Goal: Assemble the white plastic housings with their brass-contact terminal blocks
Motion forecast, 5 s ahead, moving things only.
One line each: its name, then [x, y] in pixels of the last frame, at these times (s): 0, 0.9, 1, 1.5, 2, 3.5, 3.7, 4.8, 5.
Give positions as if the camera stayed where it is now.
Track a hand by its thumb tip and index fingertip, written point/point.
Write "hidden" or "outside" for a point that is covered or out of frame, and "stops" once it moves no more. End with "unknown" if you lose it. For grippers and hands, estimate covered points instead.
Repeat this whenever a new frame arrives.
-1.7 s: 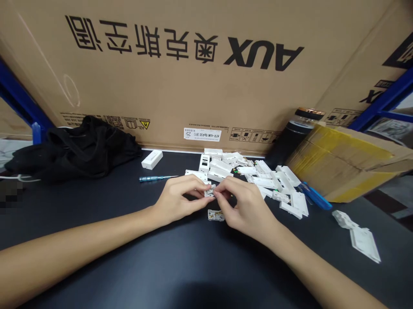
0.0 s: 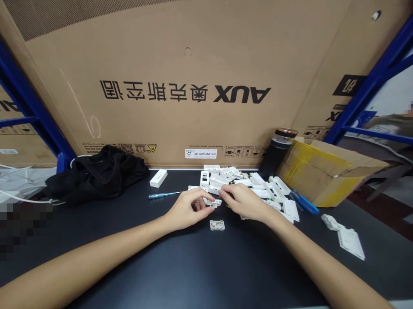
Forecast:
terminal block with brass contacts: [217, 225] [217, 225] [217, 225] [217, 225] [217, 225] [217, 225] [217, 225] [217, 215] [218, 214]
left hand: [213, 209]/[214, 203] [215, 210]/[214, 203] [214, 209]/[213, 202] [214, 207]/[212, 201] [213, 208]/[211, 201] [211, 211]/[205, 199] [209, 217]/[199, 212] [217, 220]/[211, 215] [217, 217]/[215, 211]
right hand: [221, 191]/[229, 202] [232, 180]/[234, 188] [231, 182]/[235, 193] [225, 185]/[227, 196] [224, 186]/[225, 192] [214, 198]/[218, 202] [218, 198]/[222, 201] [216, 200]/[221, 205] [217, 196]/[222, 201]

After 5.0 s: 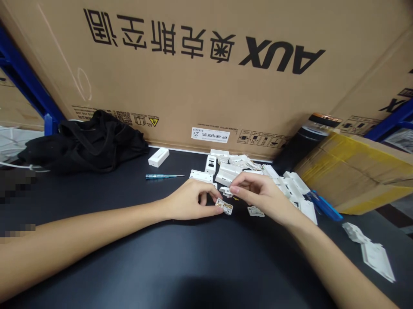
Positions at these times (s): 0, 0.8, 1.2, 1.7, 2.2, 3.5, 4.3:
small white terminal block cover: [226, 192] [225, 197] [225, 195] [218, 194] [212, 196] [223, 196] [226, 201]
terminal block with brass contacts: [225, 207] [225, 216] stops
left hand: [223, 210]/[220, 202] [226, 214]/[219, 198] [222, 208]/[221, 190] [222, 203]/[216, 193] [217, 202]/[214, 198] [224, 205]/[226, 193] [224, 210]/[223, 197]
right hand: [228, 187]/[231, 193] [227, 190]/[231, 199] [226, 186]/[229, 198] [228, 196]/[225, 197] [221, 194]/[222, 199] [227, 191]/[228, 198] [227, 194]/[229, 199]

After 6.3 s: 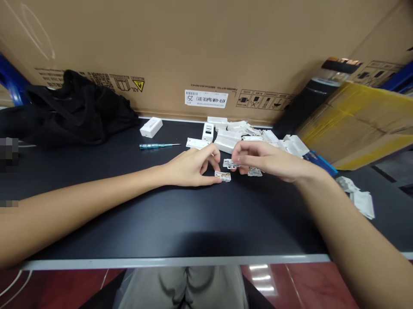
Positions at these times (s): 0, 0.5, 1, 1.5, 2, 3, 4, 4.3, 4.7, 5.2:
small white terminal block cover: [230, 164] [223, 165] [223, 168] [222, 171] [223, 174] [224, 173] [222, 162] [220, 156] stops
terminal block with brass contacts: [223, 177] [221, 175] [222, 175] [221, 176] [223, 176] [224, 175] [223, 164] [220, 158] stops
left hand: [220, 182]/[216, 163] [219, 179]/[215, 160] [220, 180]/[213, 162] [222, 181]/[214, 166] [219, 184]/[215, 178] [217, 177]/[214, 176] [220, 162]/[215, 159] [216, 155]/[217, 157] [212, 155]/[218, 155] [218, 163]/[221, 154]
right hand: [232, 161]/[236, 163] [224, 167]/[232, 167] unknown

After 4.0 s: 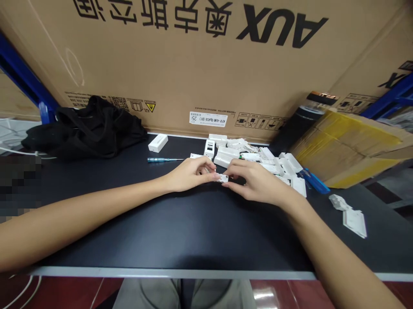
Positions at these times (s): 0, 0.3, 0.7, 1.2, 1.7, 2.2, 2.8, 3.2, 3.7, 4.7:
small white terminal block cover: [222, 178] [220, 172] [219, 172] [219, 171] [217, 173] [218, 182] [216, 190] [219, 190] [235, 167] [236, 163]
terminal block with brass contacts: [222, 179] [220, 174] [219, 175] [219, 173] [217, 175] [218, 184] [216, 192] [219, 192] [235, 169] [236, 164]
white base plate with holes: hidden hidden hidden hidden hidden hidden [208, 169] [209, 176] [211, 192] [211, 192]
white base plate with holes: [197, 156] [197, 156] [197, 156] [197, 156] [197, 156] [197, 156] [197, 156] [197, 156] [203, 160] [220, 164]
left hand: [220, 178]/[216, 175] [216, 171]/[217, 173] [212, 172]/[218, 172] [218, 180]/[221, 171] [218, 177]/[218, 172] [221, 185]/[218, 182] [206, 167]/[200, 170] [204, 177]/[194, 179] [204, 161]/[201, 163] [212, 170]/[214, 155]
right hand: [225, 184]/[225, 182] [225, 177]/[221, 171] [220, 179]/[221, 176] [221, 177]/[222, 175] [219, 177]/[222, 178] [227, 172]/[231, 177] [235, 166]/[232, 166] [224, 194]/[221, 190] [238, 171]/[236, 168] [239, 169]/[237, 165]

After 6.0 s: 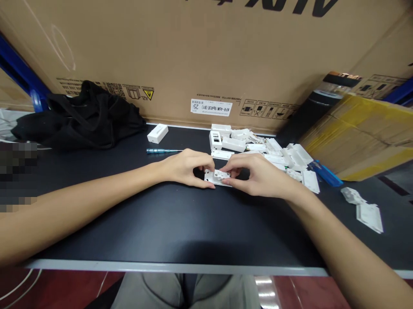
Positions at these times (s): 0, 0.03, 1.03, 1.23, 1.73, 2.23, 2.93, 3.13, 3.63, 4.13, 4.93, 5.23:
white base plate with holes: [217, 179] [218, 180] [222, 166] [222, 168] [221, 170] [221, 176] [222, 184] [224, 184] [223, 185] [226, 183] [220, 185] [220, 185]
white slotted plastic housing: hidden hidden hidden hidden [252, 156] [252, 156] [246, 155] [246, 155] [246, 149] [250, 136] [246, 155] [247, 154]
left hand: [213, 187]/[212, 174] [213, 187]/[212, 174] [217, 183]/[223, 164] [218, 180]/[216, 171] [217, 178]/[213, 173] [219, 180]/[211, 176] [217, 192]/[228, 180] [217, 189]/[228, 182] [215, 187]/[230, 182] [216, 186]/[225, 183] [214, 165]/[221, 162] [214, 165]/[220, 164]
right hand: [224, 181]/[220, 177] [224, 182]/[220, 178] [222, 178]/[223, 176] [222, 180]/[223, 178] [220, 179]/[226, 180] [249, 148]/[256, 160] [245, 163]/[247, 169] [245, 161]/[248, 168] [249, 152]/[247, 158] [252, 145]/[250, 149] [250, 161]/[249, 165] [251, 159]/[248, 163]

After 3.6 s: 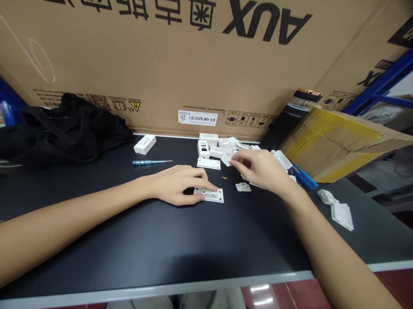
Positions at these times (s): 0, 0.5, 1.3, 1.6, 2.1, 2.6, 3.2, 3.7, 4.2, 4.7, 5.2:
white slotted plastic housing: [230, 158] [233, 146] [231, 163] [233, 162] [243, 167] [239, 165] [237, 163] [248, 154] [253, 222] [225, 210] [216, 204]
left hand: [203, 197]/[217, 191] [204, 197]/[212, 192] [201, 174]/[209, 171] [201, 175]/[207, 173] [201, 174]/[208, 168] [199, 175]/[202, 173] [199, 169]/[203, 160] [202, 173]/[211, 164] [202, 171]/[207, 166] [202, 173]/[201, 174] [203, 173]/[206, 171]
right hand: [233, 161]/[233, 166] [235, 154]/[234, 158] [235, 169]/[234, 173] [236, 167]/[234, 171] [262, 163]/[258, 166] [244, 166]/[244, 167] [239, 165]/[238, 155] [243, 161]/[243, 148] [265, 222]/[230, 211] [234, 224]/[235, 200] [256, 166]/[255, 167]

